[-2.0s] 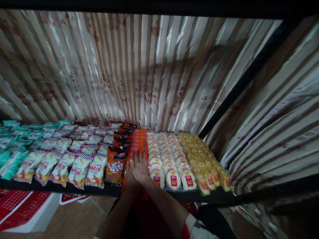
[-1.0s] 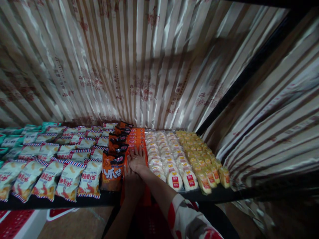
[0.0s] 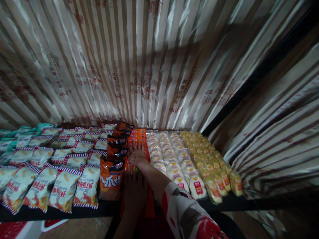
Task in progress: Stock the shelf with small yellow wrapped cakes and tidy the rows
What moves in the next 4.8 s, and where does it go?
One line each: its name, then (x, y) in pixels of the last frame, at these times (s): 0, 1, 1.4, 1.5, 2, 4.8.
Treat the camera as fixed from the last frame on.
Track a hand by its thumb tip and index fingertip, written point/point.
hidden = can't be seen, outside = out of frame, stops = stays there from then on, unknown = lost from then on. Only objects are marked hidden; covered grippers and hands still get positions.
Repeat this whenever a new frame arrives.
right hand: (127, 151)/(128, 143) (127, 149)/(129, 141) (128, 145)/(129, 140) (131, 143)/(131, 138) unknown

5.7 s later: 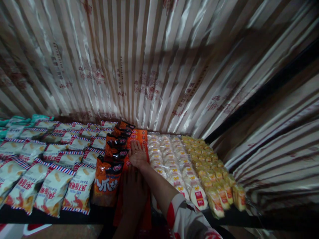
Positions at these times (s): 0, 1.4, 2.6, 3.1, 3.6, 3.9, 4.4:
left hand: (142, 179)/(141, 168) (137, 171)/(134, 161) (141, 157)/(142, 147) (144, 154)/(140, 146) stops
right hand: (129, 150)/(132, 142) (131, 150)/(132, 142) (135, 141)/(135, 139) unknown

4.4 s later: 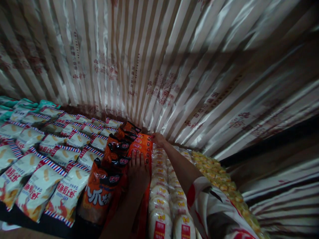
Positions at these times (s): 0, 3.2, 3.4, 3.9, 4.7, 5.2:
overlapping stack of flat orange snack packets: (139, 173) (138, 174) (138, 174) (137, 175) (135, 177) (133, 183)
left hand: (145, 164)/(143, 154) (145, 164)/(142, 154) (145, 164)/(142, 154) (145, 163)/(142, 154) (143, 167)/(140, 157) outside/(156, 220)
right hand: (151, 139)/(151, 139) (149, 140)/(151, 141) (150, 141)/(150, 139) (151, 142)/(146, 140) (148, 235)/(144, 211) (166, 208)/(162, 190)

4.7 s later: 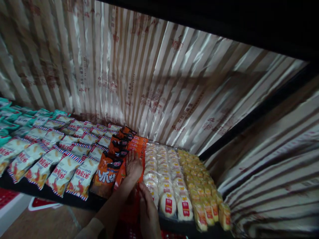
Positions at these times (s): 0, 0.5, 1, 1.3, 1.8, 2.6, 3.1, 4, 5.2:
left hand: (139, 159)/(137, 153) (143, 204)/(148, 192) (172, 205)/(170, 190) (170, 206)/(172, 190) (175, 209)/(172, 190) (175, 208)/(171, 190) (174, 209)/(171, 190) (135, 192)/(135, 181) (137, 196)/(136, 182)
right hand: (142, 196)/(139, 186) (154, 183)/(152, 174) (155, 165)/(156, 155) (153, 164)/(154, 154) (152, 164)/(154, 154) (152, 163)/(153, 154) (152, 163)/(153, 154) (129, 155)/(133, 149) (128, 156)/(133, 147)

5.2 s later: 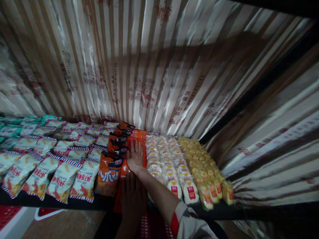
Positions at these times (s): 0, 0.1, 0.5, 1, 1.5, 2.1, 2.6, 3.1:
left hand: (142, 189)/(140, 177) (142, 192)/(140, 178) (139, 187)/(138, 175) (151, 199)/(152, 185) (162, 214)/(164, 199) (163, 219)/(164, 203) (165, 220)/(166, 202) (165, 217)/(163, 198)
right hand: (128, 152)/(133, 142) (128, 157)/(132, 147) (145, 203)/(144, 185) (172, 232)/(168, 211) (181, 233)/(175, 212) (181, 223)/(176, 202) (188, 216)/(185, 199) (181, 209)/(179, 193)

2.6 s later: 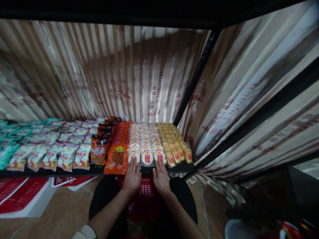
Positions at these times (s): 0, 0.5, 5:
left hand: (138, 173)/(140, 163) (139, 172)/(138, 161) (110, 160)/(113, 154)
right hand: (154, 169)/(155, 161) (150, 166)/(151, 158) (112, 143)/(111, 140)

